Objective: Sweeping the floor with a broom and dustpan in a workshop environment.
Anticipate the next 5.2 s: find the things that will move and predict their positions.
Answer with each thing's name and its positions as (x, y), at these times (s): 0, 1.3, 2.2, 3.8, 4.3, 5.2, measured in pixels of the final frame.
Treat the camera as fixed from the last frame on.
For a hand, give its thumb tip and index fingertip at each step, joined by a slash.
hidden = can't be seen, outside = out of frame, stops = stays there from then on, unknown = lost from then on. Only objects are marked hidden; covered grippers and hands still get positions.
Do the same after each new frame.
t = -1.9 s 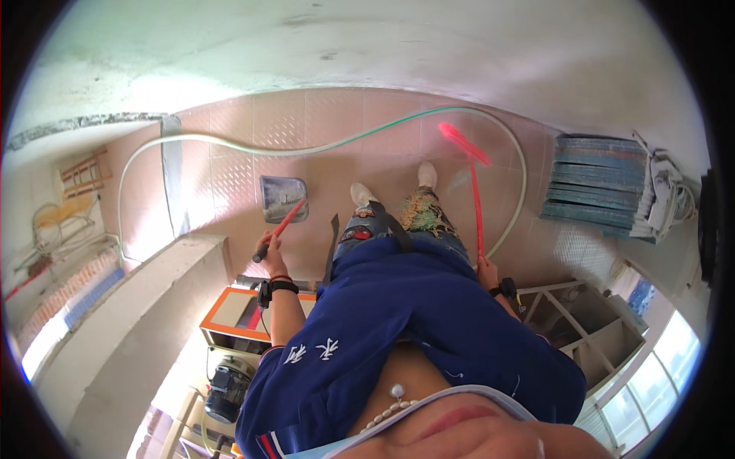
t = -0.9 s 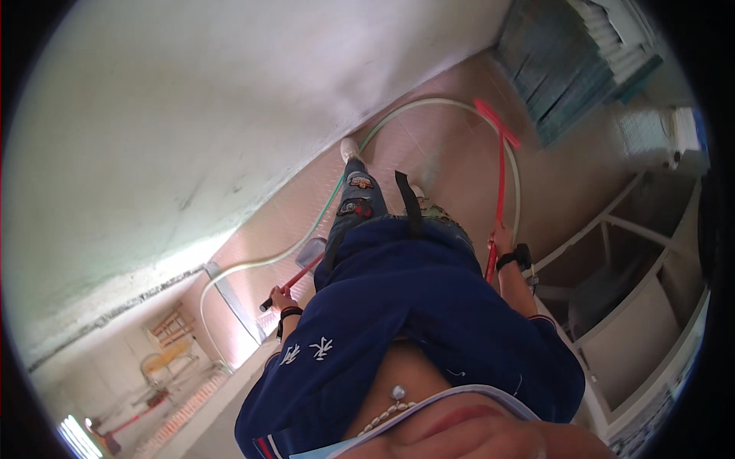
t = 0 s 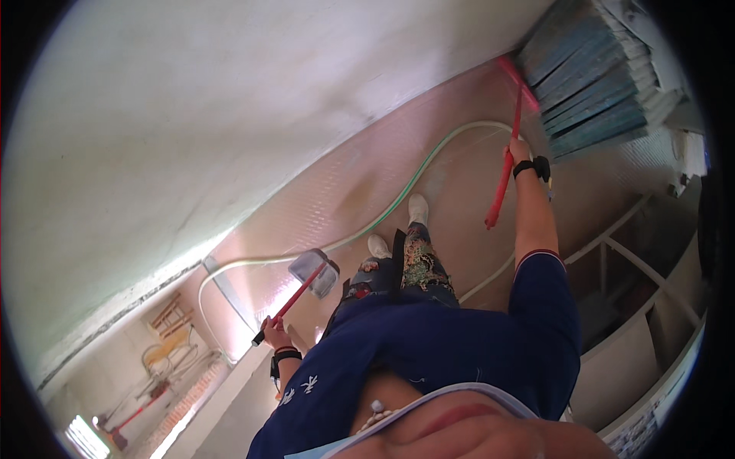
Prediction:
red broom: (516, 126) (364, 225) (470, 214) (498, 206) (450, 204) (365, 247)
dark dustpan with red handle: (312, 275) (280, 303) (290, 282) (304, 261) (295, 239) (282, 246)
left hand: (268, 316)/(268, 316) (270, 334)/(268, 333) (272, 319)/(270, 319) (282, 303)/(279, 301) (273, 279)/(273, 277) (255, 287)/(254, 285)
right hand: (510, 136)/(505, 143) (403, 267)/(407, 265) (476, 278)/(473, 287) (481, 201)/(483, 198) (437, 240)/(439, 244) (381, 316)/(384, 314)

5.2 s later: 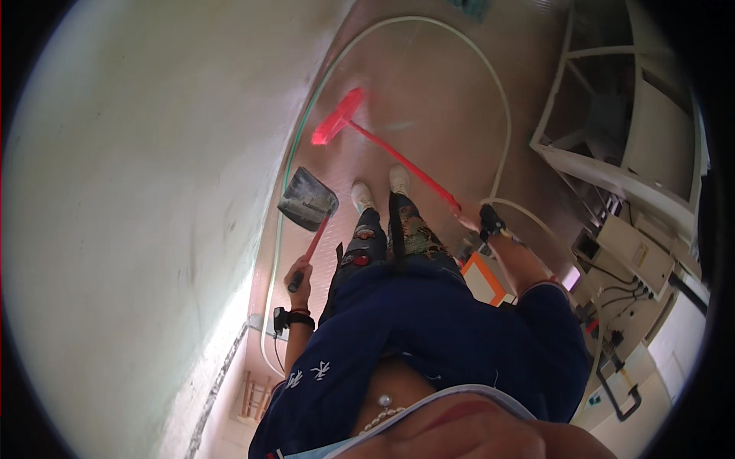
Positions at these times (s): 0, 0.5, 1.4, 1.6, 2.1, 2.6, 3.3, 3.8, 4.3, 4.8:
red broom: (390, 150) (413, 147) (488, 144) (497, 158) (465, 176) (459, 153) (432, 170) (478, 180) (425, 165) (420, 169)
dark dustpan with red handle: (310, 203) (316, 212) (394, 125) (409, 123) (422, 135) (416, 130) (410, 133) (403, 137) (384, 136) (378, 139)
left hand: (310, 268)/(307, 265) (335, 276)/(330, 274) (358, 187)/(367, 182) (364, 164)/(375, 161) (369, 173)/(382, 172) (362, 171)/(374, 168) (367, 170)/(378, 168) (356, 180)/(366, 177) (344, 169)/(352, 167) (340, 169)/(348, 168)
right hand: (454, 205)/(455, 203) (474, 160)/(473, 158) (502, 216)/(496, 221) (493, 206)/(485, 209) (471, 237)/(462, 242) (478, 223)/(470, 231) (463, 260)/(454, 267) (481, 247)/(473, 251) (453, 244)/(444, 250) (442, 237)/(437, 246)

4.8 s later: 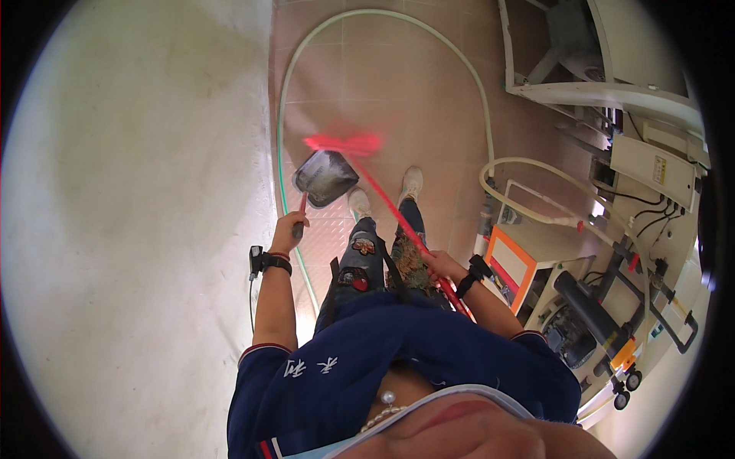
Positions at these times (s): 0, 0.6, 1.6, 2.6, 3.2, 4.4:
red broom: (379, 190) (417, 165) (372, 228) (494, 271) (418, 338) (357, 432)
dark dustpan with red handle: (324, 180) (321, 185) (329, 202) (440, 203) (490, 256) (385, 437)
left hand: (300, 225)/(305, 223) (296, 237)/(302, 235) (294, 236)/(300, 234) (405, 228)/(404, 223) (446, 249)/(453, 247) (397, 432)/(398, 433)
right hand: (425, 252)/(424, 261) (443, 233)/(442, 239) (414, 277)/(413, 285) (474, 316)/(468, 320) (376, 368)/(369, 367) (346, 433)/(345, 430)

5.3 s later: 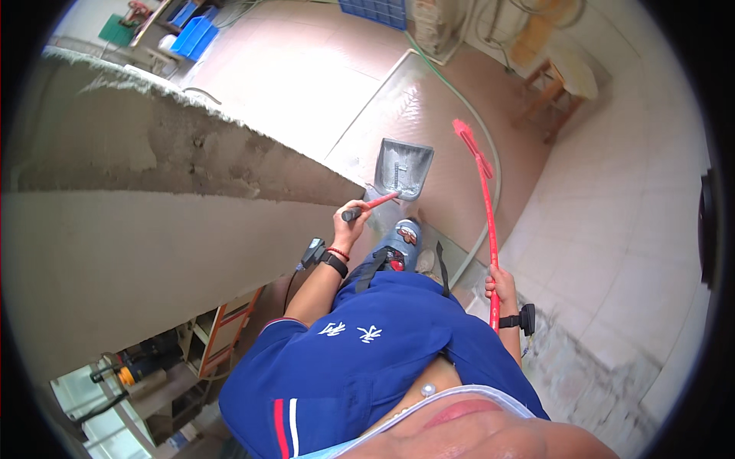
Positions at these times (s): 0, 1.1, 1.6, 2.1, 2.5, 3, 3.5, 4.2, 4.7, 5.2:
red broom: (487, 201) outside outside outside outside (191, 2) (184, 9) (154, 50) (140, 76) (124, 106)
dark dustpan with red handle: (401, 172) (263, 16) (236, 16) (208, 15) (195, 12) (184, 19) (171, 30) (151, 59) (132, 92) (116, 126)
left hand: (368, 212)/(367, 209) (258, 34)/(256, 33) (237, 26)/(234, 27) (208, 20)/(206, 20) (195, 16)/(194, 16) (185, 22)/(184, 22) (173, 31)/(172, 31) (155, 55)/(154, 55) (135, 88)/(135, 88) (119, 123)/(118, 123)
right hand: (493, 263)/(492, 269) outside outside outside outside outside outside (160, 37)/(163, 37) (143, 63)/(146, 63) (126, 96)/(127, 94)

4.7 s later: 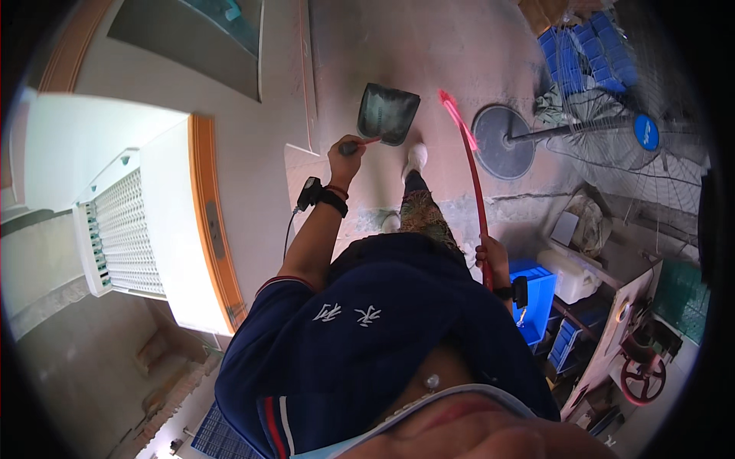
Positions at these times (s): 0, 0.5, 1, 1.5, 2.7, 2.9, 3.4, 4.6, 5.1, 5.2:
red broom: (474, 174) (477, 34) outside outside (562, 22) (572, 21) (586, 24) (577, 21) outside outside
dark dustpan with red handle: (387, 116) outside outside outside hidden hidden hidden hidden hidden hidden
left hand: (364, 147)/(362, 143) outside outside outside unknown
right hand: (483, 234)/(479, 237) (492, 68)/(491, 75) outside outside (542, 3)/(541, 3) (561, 10)/(559, 9) (588, 26)/(586, 25) (562, 5)/(560, 3) outside outside

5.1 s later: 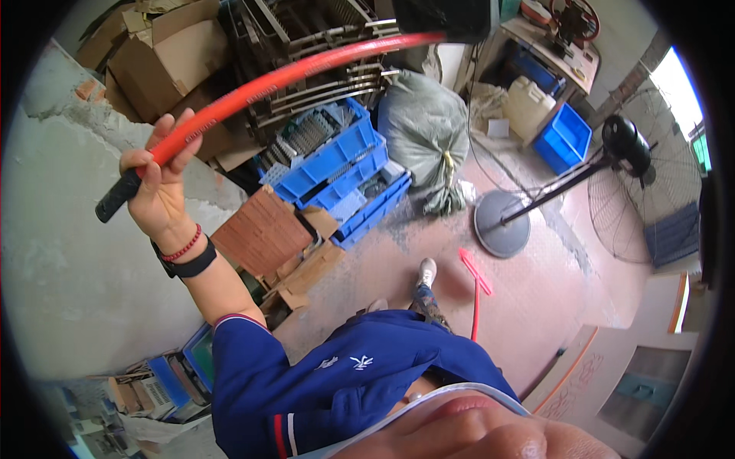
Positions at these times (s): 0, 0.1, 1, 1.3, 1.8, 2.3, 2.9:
red broom: (477, 296) (472, 308) (420, 389) (332, 419) (225, 430) (183, 412) (161, 403)
dark dustpan with red handle: (436, 25) (442, 73) (289, 451) outside outside (166, 446) (157, 400)
left hand: (148, 163)/(145, 157) (165, 224)/(159, 214) outside outside outside (173, 456)/(170, 455) (157, 404)/(156, 403)
right hand: (469, 349)/(471, 355) (465, 363)/(466, 369) (446, 416)/(448, 421) (372, 443)/(375, 445) outside/(279, 458) (209, 437)/(214, 434) (179, 441)/(183, 436)

